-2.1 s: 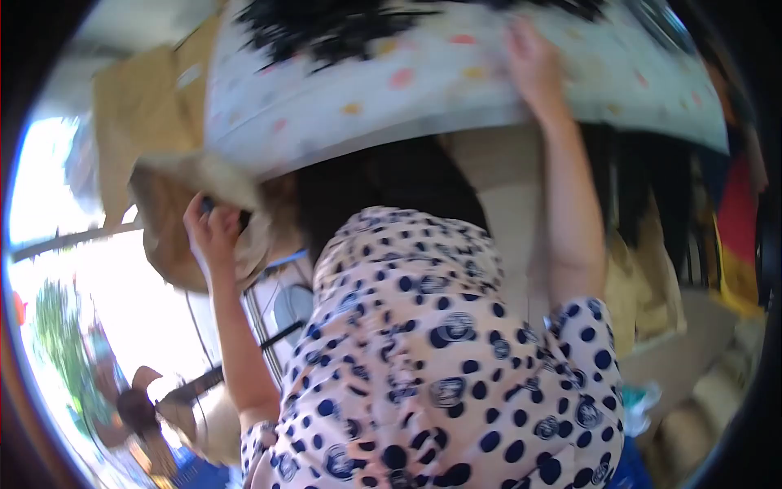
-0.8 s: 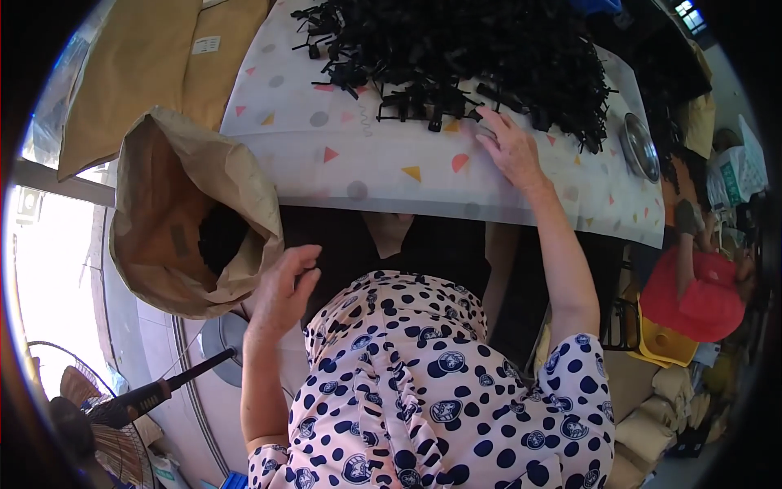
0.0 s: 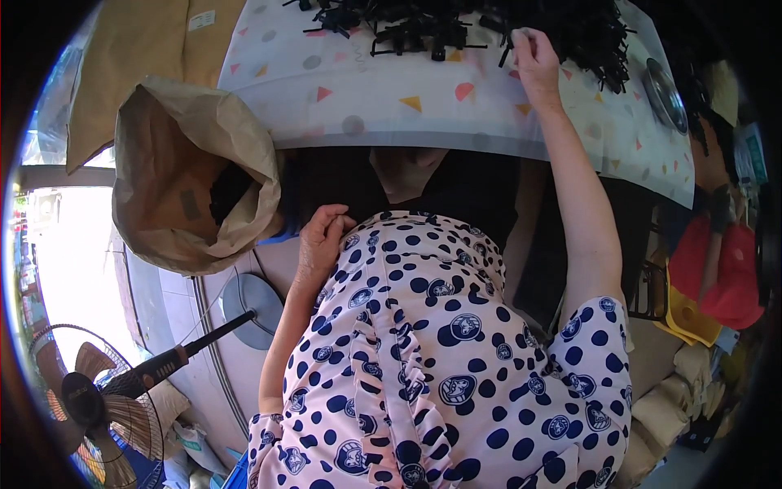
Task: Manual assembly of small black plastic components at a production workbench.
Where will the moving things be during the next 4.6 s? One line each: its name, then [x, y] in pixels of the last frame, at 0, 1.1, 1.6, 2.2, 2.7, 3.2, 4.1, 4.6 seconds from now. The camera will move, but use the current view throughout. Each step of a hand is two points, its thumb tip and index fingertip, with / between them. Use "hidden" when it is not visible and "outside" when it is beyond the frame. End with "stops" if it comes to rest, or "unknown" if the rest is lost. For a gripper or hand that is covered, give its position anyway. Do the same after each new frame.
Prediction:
small metal hand tool: [519, 32] hidden [383, 177] [373, 181] [364, 184] [360, 188] [360, 181] [355, 178]
black plastic part: [506, 39] [380, 183] [376, 215] [378, 187] [354, 183] [354, 191] [355, 180] [350, 185]
left hand: [340, 218]/[346, 210] [374, 219]/[377, 158] [380, 234]/[371, 200] [387, 209]/[379, 177] [357, 197]/[352, 168] [362, 198]/[357, 169] [360, 192]/[355, 169] [351, 191]/[351, 167]
right hand: [509, 34]/[515, 34] [390, 153]/[390, 165] [370, 194]/[381, 203] [382, 188]/[386, 188] [366, 180]/[352, 178] [364, 188]/[351, 176] [362, 180]/[349, 171] [356, 177]/[345, 173]

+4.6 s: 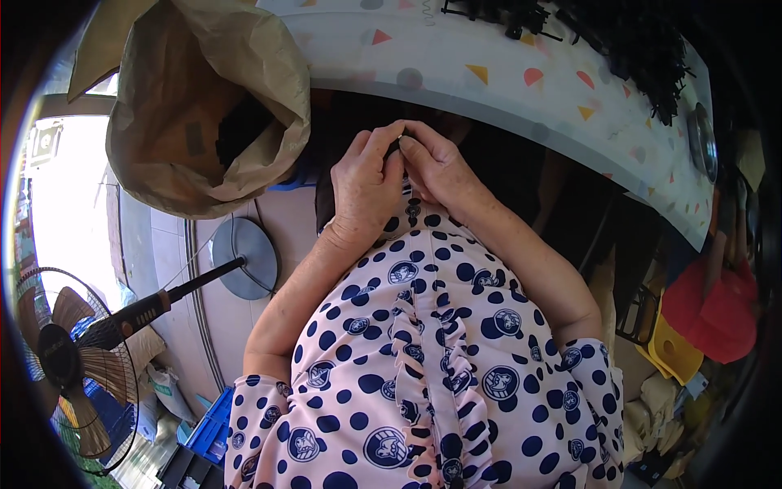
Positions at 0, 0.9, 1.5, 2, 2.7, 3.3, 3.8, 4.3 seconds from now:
small metal hand tool: [401, 138] [434, 131] [408, 145] [395, 156] [445, 92] [494, 37] [433, 113] [412, 139]
black plastic part: [395, 145] [404, 157] [391, 151] [383, 157] hidden hidden hidden hidden
black plastic part: [514, 27] [514, 27] [514, 27] [514, 27] [521, 21] [468, 52] [410, 120] [400, 140]
left hand: [394, 152]/[401, 126] [400, 164]/[407, 134] [398, 170]/[393, 136] [390, 169]/[384, 145] [219, 123]/[200, 96] [431, 115]/[427, 33] [422, 143]/[414, 106] [412, 154]/[405, 127]
right hand: [404, 137]/[389, 131] [417, 140]/[415, 146] [412, 150]/[408, 165] [398, 159]/[399, 162] [531, 48]/[523, 26] [480, 47]/[465, 44] [431, 116]/[422, 125] [416, 141]/[412, 145]

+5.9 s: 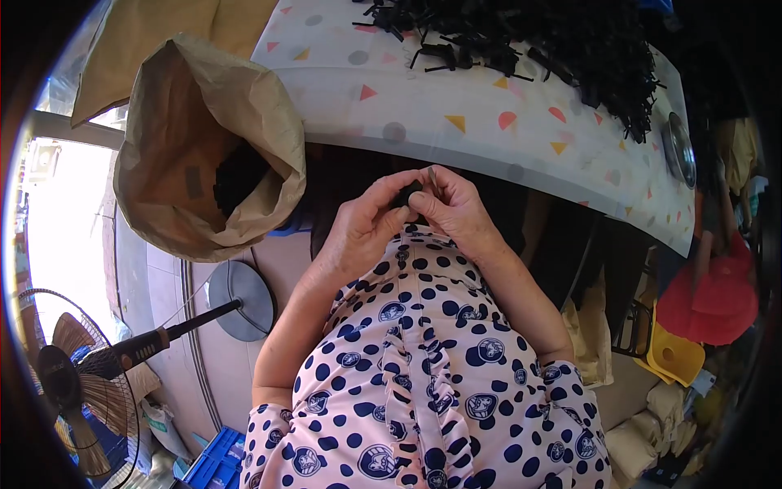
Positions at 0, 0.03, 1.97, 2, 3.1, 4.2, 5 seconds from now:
small metal hand tool: [431, 177] [432, 179] [447, 180] [445, 183] [415, 193] [452, 179] [420, 187]
black plastic part: [408, 193] [408, 194] [420, 160] [418, 161] [404, 195] [408, 190] [412, 185]
left hand: [404, 211]/[413, 178] [403, 208]/[411, 176] [433, 179]/[426, 136] [431, 181]/[424, 139] [413, 204]/[411, 184] [398, 188]/[411, 164] [409, 198]/[417, 165]
right hand: [412, 195]/[407, 191] [413, 192]/[406, 189] [439, 186]/[433, 180] [437, 189]/[431, 181] [419, 197]/[415, 198] [428, 188]/[419, 180] [428, 184]/[408, 180]

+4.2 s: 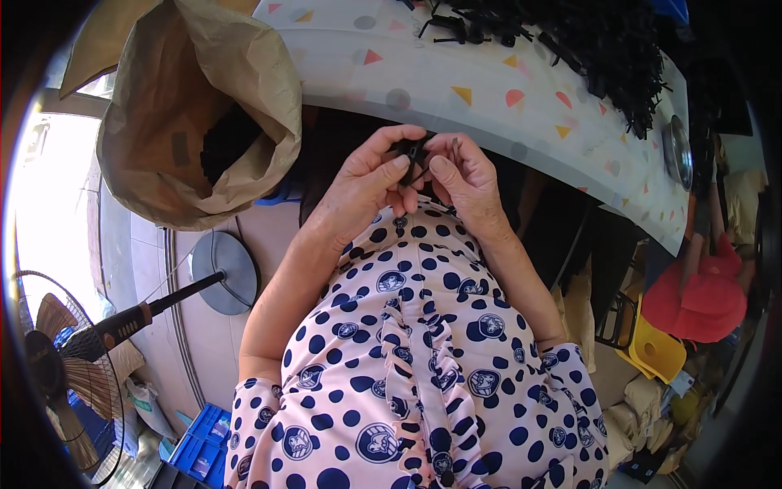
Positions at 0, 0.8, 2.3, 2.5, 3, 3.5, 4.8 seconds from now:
small metal hand tool: [456, 150] [422, 156] [549, 40] [500, 78] [455, 117] [432, 136] [453, 121]
black plastic part: hidden hidden [530, 50] [482, 92] [440, 122] [424, 134] [425, 137]
left hand: [400, 155]/[414, 133] [411, 167]/[420, 134] [384, 126]/[368, 58] [472, 140]/[463, 69] [441, 139]/[445, 108] [423, 148]/[425, 124] [428, 154]/[442, 120]
right hand: [431, 158]/[421, 149] [432, 154]/[409, 149] [532, 44]/[535, 55] [491, 79]/[489, 90] [464, 113]/[449, 121] [435, 140]/[428, 145] [430, 131]/[422, 125]

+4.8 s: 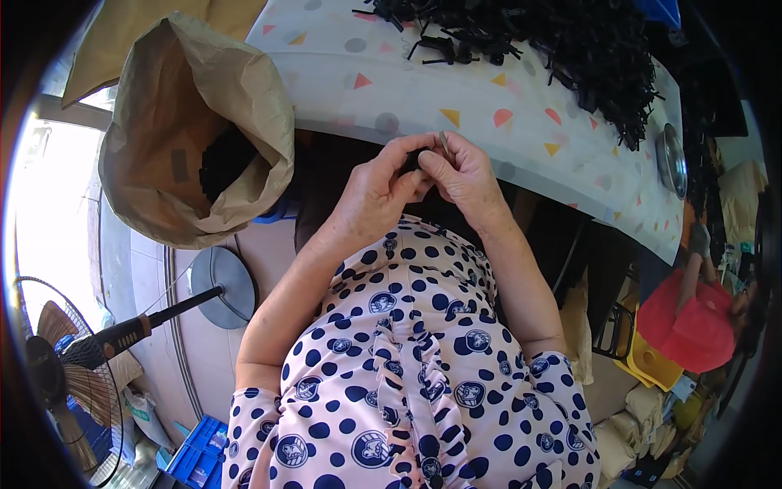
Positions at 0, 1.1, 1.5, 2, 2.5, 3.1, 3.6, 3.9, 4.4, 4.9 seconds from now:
small metal hand tool: [444, 143] hidden hidden hidden hidden [393, 170] [430, 157] [422, 157] [425, 165] [409, 168]
black plastic part: [437, 45] [438, 43] [408, 69] [400, 186] [392, 177] [385, 173] [369, 154] [397, 186] [397, 184] [392, 169]
left hand: [419, 177]/[432, 143] [221, 141]/[214, 113] [337, 101]/[349, 87] [391, 186]/[421, 155] [402, 196]/[407, 161] [388, 189]/[390, 160] [366, 160]/[373, 126] [392, 186]/[411, 153] [405, 196]/[416, 156] [392, 184]/[400, 150]
right hand: [421, 154]/[413, 148] [437, 53]/[448, 39] [434, 82]/[428, 60] [419, 192]/[402, 169] [414, 182]/[409, 185] [394, 177]/[392, 179] [408, 166]/[398, 156] [411, 171]/[398, 161] [406, 176]/[398, 165] [417, 166]/[392, 163]

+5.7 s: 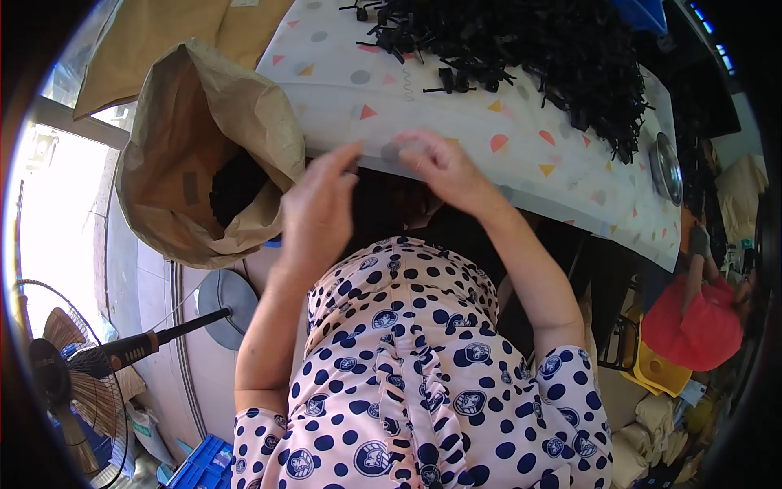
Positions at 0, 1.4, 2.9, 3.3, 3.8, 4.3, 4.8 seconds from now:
small metal hand tool: hidden [434, 195] [442, 184] [440, 191] [416, 200] [452, 129] [478, 81]
black plastic part: [447, 81] [402, 170] [401, 197] [414, 210] [410, 200] [381, 189] hidden
left hand: [340, 178]/[347, 147] [414, 183]/[408, 151] [396, 201]/[406, 172] [420, 222]/[430, 195] [409, 215]/[416, 182] [369, 196]/[378, 164] [235, 172]/[223, 148]
right hand: [411, 148]/[405, 136] [424, 199]/[420, 193] [424, 195]/[416, 188] [421, 205]/[414, 198] [421, 199]/[404, 189] [398, 175]/[391, 162] [463, 86]/[475, 85]

